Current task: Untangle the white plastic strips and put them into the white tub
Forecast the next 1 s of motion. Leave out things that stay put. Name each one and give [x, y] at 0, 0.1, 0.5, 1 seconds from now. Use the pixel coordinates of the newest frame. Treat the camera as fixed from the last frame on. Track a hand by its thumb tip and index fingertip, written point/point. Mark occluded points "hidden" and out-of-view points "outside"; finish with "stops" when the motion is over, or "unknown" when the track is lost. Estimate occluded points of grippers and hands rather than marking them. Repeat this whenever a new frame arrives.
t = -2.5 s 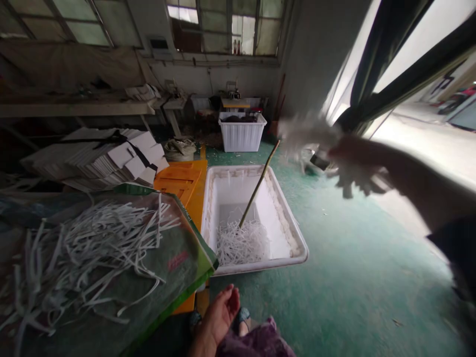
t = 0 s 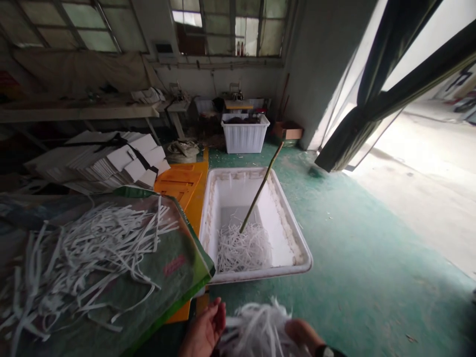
bunch of white plastic strips: hidden hidden [295, 237] [245, 246]
left hand: [219, 310]/[218, 303] [224, 307]/[222, 300] [229, 280]/[227, 274] unknown

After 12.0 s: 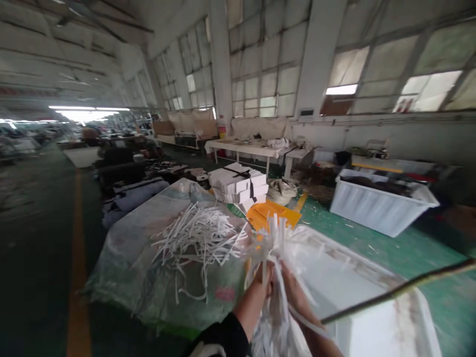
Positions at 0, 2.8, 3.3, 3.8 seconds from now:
bunch of white plastic strips: [274, 288] [206, 234] [199, 238] [200, 239]
left hand: [280, 251]/[282, 255] [220, 210]/[220, 212] [219, 206]/[222, 210] [212, 193]/[214, 190]
right hand: [282, 266]/[274, 262] [220, 216]/[221, 215] [215, 219]/[221, 214] [219, 245]/[218, 247]

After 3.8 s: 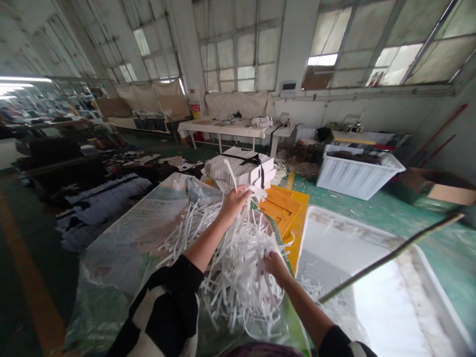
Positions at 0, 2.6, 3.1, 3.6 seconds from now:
bunch of white plastic strips: [245, 260] [248, 257] [255, 253] [248, 249]
left hand: [251, 196]/[247, 190] [251, 214]/[259, 210] [254, 211]/[258, 200] [247, 191]/[247, 188]
right hand: [263, 257]/[261, 259] [256, 241]/[252, 232] [262, 233]/[257, 227] [265, 251]/[262, 247]

